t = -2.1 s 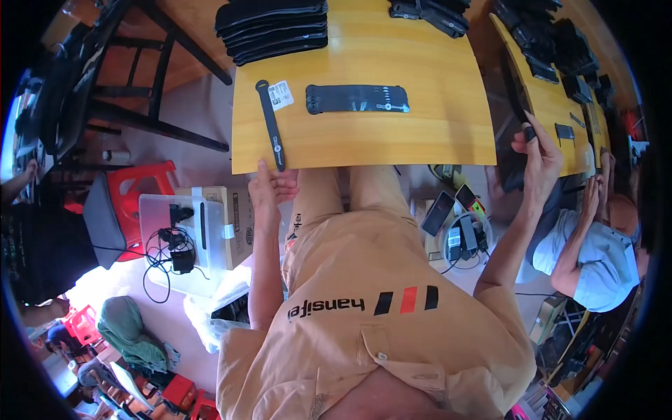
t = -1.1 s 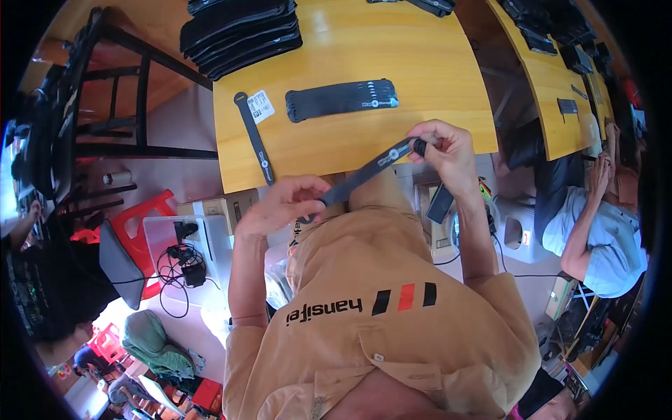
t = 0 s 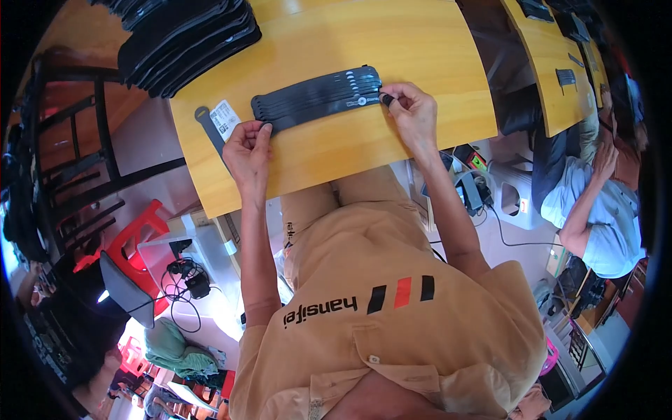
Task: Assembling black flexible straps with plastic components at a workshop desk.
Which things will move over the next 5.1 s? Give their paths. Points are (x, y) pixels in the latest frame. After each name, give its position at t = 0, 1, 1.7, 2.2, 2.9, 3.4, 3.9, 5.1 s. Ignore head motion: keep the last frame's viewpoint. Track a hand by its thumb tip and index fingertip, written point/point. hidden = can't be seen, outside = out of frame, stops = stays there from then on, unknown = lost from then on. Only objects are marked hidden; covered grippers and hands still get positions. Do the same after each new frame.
black strap with white logo: (216, 140) (216, 140) (216, 140) (216, 140) (216, 140) (216, 140) (200, 116) (246, 136)
left hand: (266, 125)/(264, 127) (264, 126)/(262, 130) (265, 125)/(261, 130) (264, 124)/(261, 128) (308, 85)/(281, 62) (316, 86)/(284, 60) (249, 123)/(206, 114) (255, 202)/(254, 195)
right hand: (386, 97)/(382, 92) (388, 100)/(381, 92) (386, 102)/(381, 92) (386, 99)/(382, 91) (367, 76)/(363, 48) (340, 79)/(333, 47) (337, 73)/(330, 41) (294, 219)/(280, 219)

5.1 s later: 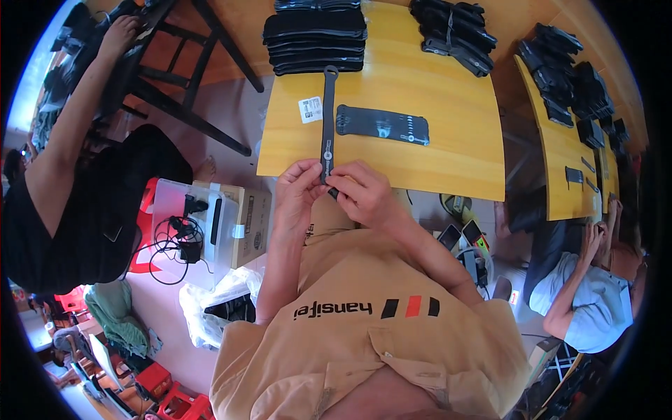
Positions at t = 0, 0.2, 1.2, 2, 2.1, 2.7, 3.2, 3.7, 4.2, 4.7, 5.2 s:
black strap with white logo: (329, 123) (325, 126) (316, 134) (289, 136) (291, 136) (302, 114) (334, 147) (350, 161) (347, 176) (283, 186) (243, 139)
black strap with white logo: hidden hidden hidden hidden hidden hidden hidden hidden hidden (491, 164) (500, 148)
left hand: (317, 166)/(317, 161) (321, 176)/(320, 167) (323, 176)/(326, 173) (323, 173)/(319, 180) (323, 171)/(319, 180) (326, 167)/(328, 184) (331, 191)/(327, 211) (346, 204)/(337, 225) (335, 194)/(331, 219) (213, 194)/(208, 214) (228, 153)/(246, 169)
right hand: (340, 191)/(334, 180) (346, 185)/(339, 174) (343, 182)/(336, 172) (340, 172)/(333, 165) (340, 171)/(334, 163) (343, 169)/(339, 164) (353, 203)/(344, 203) (362, 207)/(359, 220) (357, 192)/(356, 211) (546, 166)/(543, 177) (531, 176)/(522, 183)

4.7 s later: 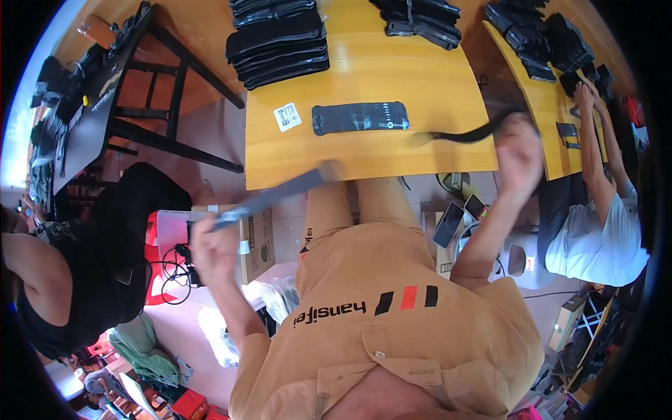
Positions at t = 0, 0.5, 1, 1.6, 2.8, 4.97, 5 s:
black strap with white logo: (271, 196) (224, 159) (282, 147) (276, 143) stops
black strap with white logo: (472, 134) (476, 116) (464, 114) (406, 199) (358, 133) stops
left hand: (205, 217)/(204, 237) (211, 176)/(231, 188) (275, 182)/(302, 185) (355, 187)/(349, 162) (317, 136)/(316, 136) (315, 133)/(309, 134) (316, 133)/(310, 134)
right hand: (530, 124)/(529, 136) (515, 138)/(507, 147) (502, 136)/(499, 123) (442, 190)/(422, 180) (411, 138)/(405, 129) (408, 134)/(405, 129) (408, 134)/(405, 128)

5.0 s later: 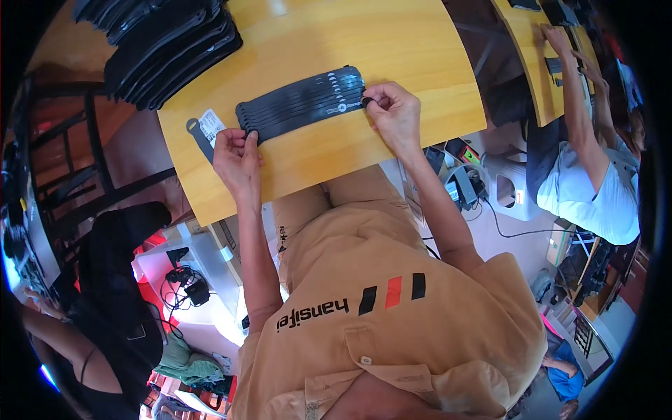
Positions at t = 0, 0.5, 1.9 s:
left hand: (252, 132)/(245, 135) (264, 103)/(233, 85) (189, 139)/(178, 136)
right hand: (370, 100)/(366, 94) (342, 86)/(335, 57) (394, 103)/(385, 86)

